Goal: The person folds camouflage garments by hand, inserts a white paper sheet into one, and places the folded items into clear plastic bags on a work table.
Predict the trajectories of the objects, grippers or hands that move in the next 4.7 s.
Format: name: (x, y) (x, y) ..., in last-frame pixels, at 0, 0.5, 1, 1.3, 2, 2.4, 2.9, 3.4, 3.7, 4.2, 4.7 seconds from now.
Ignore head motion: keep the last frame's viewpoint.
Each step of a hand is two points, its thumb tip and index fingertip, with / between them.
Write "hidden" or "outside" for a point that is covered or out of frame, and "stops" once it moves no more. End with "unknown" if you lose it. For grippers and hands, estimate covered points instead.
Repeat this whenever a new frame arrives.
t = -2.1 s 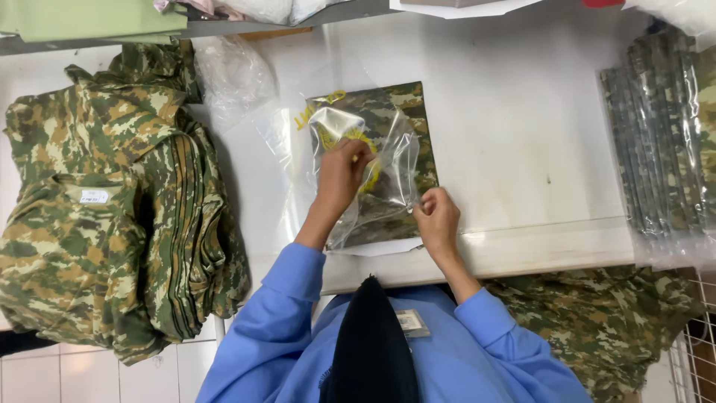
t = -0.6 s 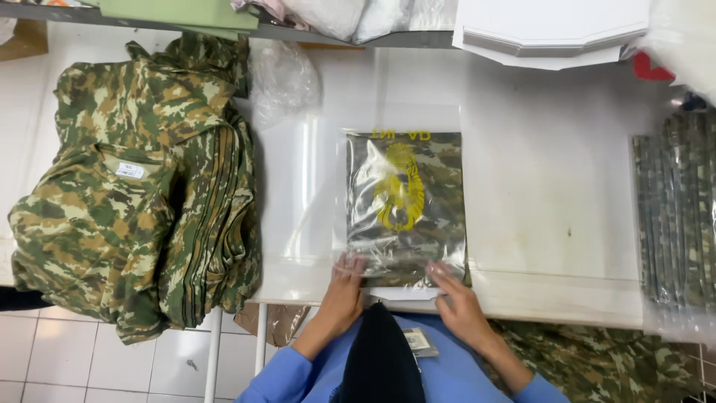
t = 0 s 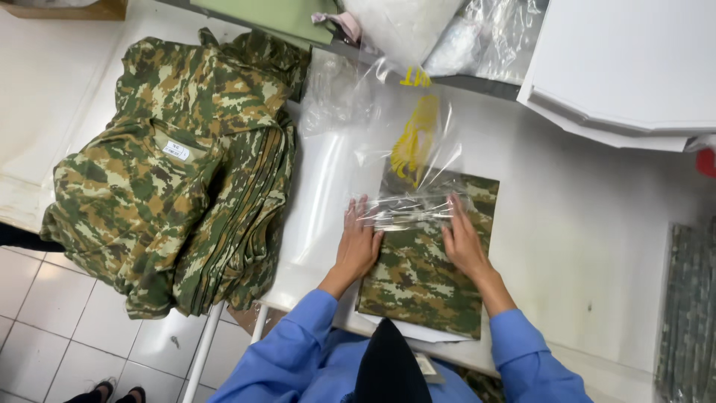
folded camouflage shirt with white insert: (428, 249) (428, 249) (428, 249) (428, 249) (428, 249) (428, 249) (428, 249) (428, 249) (428, 249) (446, 239) (416, 232)
clear plastic bag with yellow emblem: (414, 151) (385, 122) (394, 151) (395, 154) (391, 134) (405, 132) (427, 142) (439, 159) (422, 186) (432, 212) (389, 217)
left hand: (383, 231)/(376, 206) (376, 166)/(371, 145) (395, 223)/(378, 197) (408, 237)/(401, 208) (471, 181)/(468, 180) (485, 198)/(479, 198) (378, 212)/(372, 176) (365, 202)/(364, 204) (341, 254)/(339, 264) (383, 292)/(384, 298) (438, 297)/(436, 287)
right hand: (444, 226)/(447, 194) (413, 161)/(421, 130) (436, 212)/(432, 186) (440, 219)/(436, 204) (470, 209)/(466, 208) (474, 205)/(471, 199) (487, 211)/(491, 211) (470, 253)/(472, 251) (456, 293)/(459, 304) (456, 318)/(457, 311) (445, 295)/(464, 281)

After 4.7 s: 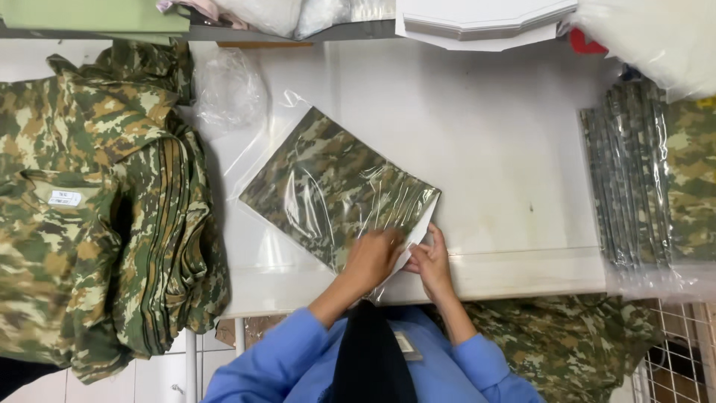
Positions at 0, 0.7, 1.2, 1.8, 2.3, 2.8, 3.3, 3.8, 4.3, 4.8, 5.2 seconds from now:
folded camouflage shirt with white insert: (339, 193) (333, 202) (372, 159) (344, 180) (350, 190) (373, 196) outside outside outside outside outside
clear plastic bag with yellow emblem: (336, 190) (324, 206) (371, 172) (342, 193) (355, 199) (375, 203) outside outside outside outside outside
left hand: (402, 249)/(398, 241) (466, 222)/(465, 223) (404, 260)/(406, 255) (414, 272)/(424, 242) (351, 269)/(337, 251) (328, 261)/(318, 252) (360, 263)/(365, 264) (488, 238)/(487, 232) (593, 192)/(576, 176) (479, 276)/(481, 271) (378, 346)/(381, 345)
right hand: (412, 246)/(425, 227) (414, 245)/(428, 223) (425, 222)/(439, 212) (448, 185)/(465, 162) (420, 213)/(447, 195) (401, 243)/(431, 241) outside (663, 299)/(662, 273) (649, 260)/(646, 232) (517, 315)/(519, 312) (413, 307)/(428, 309)

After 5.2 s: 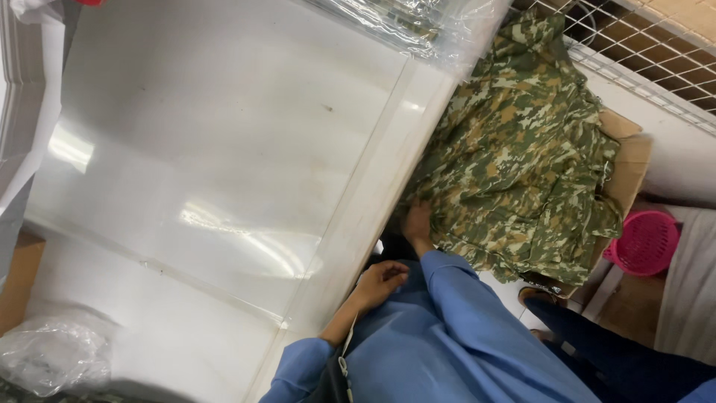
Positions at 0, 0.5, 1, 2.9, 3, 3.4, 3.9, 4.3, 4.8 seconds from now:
camouflage T-shirt: (520, 162) (521, 161) (446, 222) (222, 280) (237, 272) (261, 238) (308, 216) (276, 211) (266, 222)
left hand: (407, 276)/(409, 271) (402, 266)/(405, 262) (370, 205)/(357, 212) outside outside (238, 306)/(206, 312) (139, 257)/(132, 253) (105, 267)/(105, 271) (215, 314)/(193, 322)
right hand: (405, 211)/(417, 197) (449, 195)/(449, 198) (383, 307)/(383, 263) unknown

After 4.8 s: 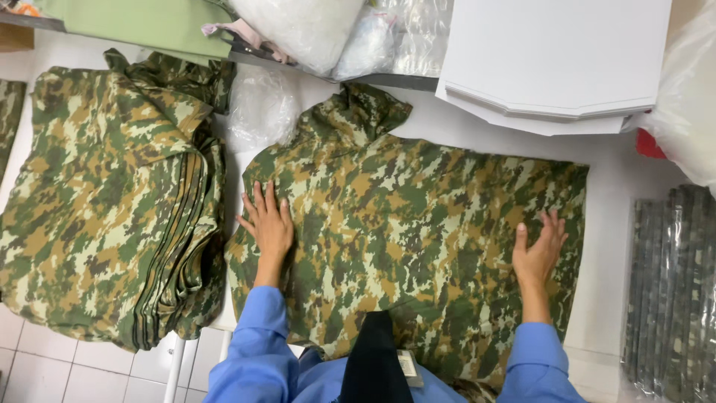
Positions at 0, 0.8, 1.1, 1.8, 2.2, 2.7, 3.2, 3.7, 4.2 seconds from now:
white paper sheet: hidden hidden hidden (555, 22) (555, 22) (555, 22) (555, 0) (565, 35) (410, 226)
left hand: (286, 205)/(272, 186) (308, 250)/(290, 224) (310, 251)/(292, 223) (337, 186)/(327, 158) (319, 205)/(309, 175) (369, 235)/(360, 198) (353, 256)/(342, 224) (389, 258)/(383, 207) (337, 254)/(346, 225)
right hand: (518, 226)/(542, 214) (541, 273)/(567, 266) (536, 274)/(563, 264) (528, 252)/(552, 241) (523, 286)/(551, 276) (506, 86)/(536, 44) (526, 98)/(536, 68) (540, 80)/(534, 82) (500, 221)/(508, 205)

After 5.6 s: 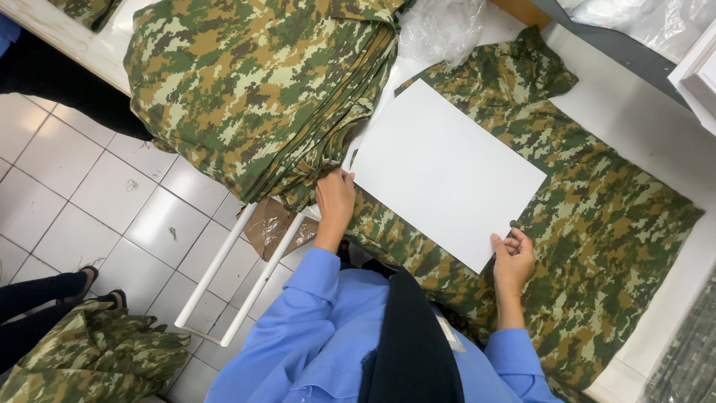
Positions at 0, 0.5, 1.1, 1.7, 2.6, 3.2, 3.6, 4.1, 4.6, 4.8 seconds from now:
camouflage T-shirt: (526, 218) (526, 218) (526, 218) (526, 218) (541, 217) (522, 208) (506, 205) (502, 207) (478, 213) (505, 222)
white paper sheet: (445, 174) (446, 168) (444, 173) (442, 170) (484, 150) stops
left hand: (351, 176)/(348, 184) (349, 175)/(347, 179) (349, 179)/(346, 183) (347, 180)/(342, 183) (378, 186)/(366, 185) (349, 155)/(333, 163) (363, 141)/(342, 141) (401, 126)/(394, 116) (458, 76)/(448, 65) (455, 106)/(448, 99)
right hand: (495, 236)/(511, 232) (495, 232)/(510, 226) (495, 235)/(507, 231) (496, 235)/(508, 229) (470, 256)/(477, 239) (597, 351)/(603, 346) (590, 317)/(580, 321) (592, 321)/(589, 330) (616, 224)/(635, 223) (627, 275)/(635, 270)

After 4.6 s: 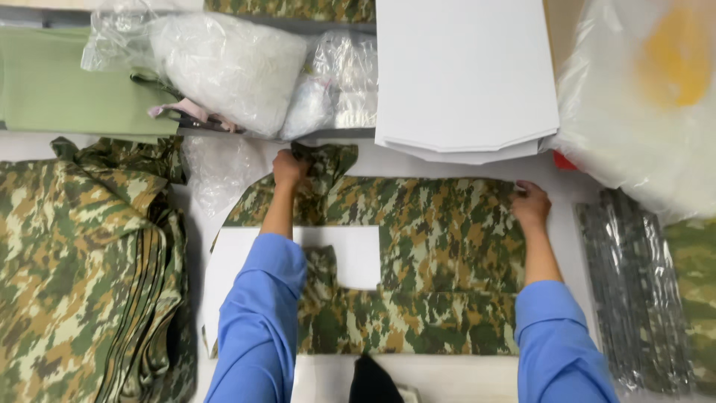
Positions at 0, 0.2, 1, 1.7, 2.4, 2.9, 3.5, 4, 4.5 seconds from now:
camouflage T-shirt: (392, 263) (405, 269) (411, 265) (414, 264) (397, 273) (394, 264) (386, 264) (395, 274) (377, 276)
small clear plastic clip: hidden hidden hidden hidden hidden (274, 253) (267, 261) (254, 263) (240, 266)
left hand: (307, 162)/(295, 157) (291, 208)/(285, 204) (295, 266)/(293, 266) (299, 257)/(297, 254) (301, 260)/(301, 259) (289, 256)/(285, 250) (282, 263)/(267, 259) (288, 246)/(277, 227) (343, 265)/(337, 251)
right hand: (514, 196)/(528, 185) (548, 238)/(550, 230) (308, 263)/(305, 255) (306, 265)/(301, 256) (276, 136)/(270, 134) (289, 245)/(277, 244) (280, 247)/(280, 252) (400, 254)/(393, 235) (493, 281)/(493, 268)

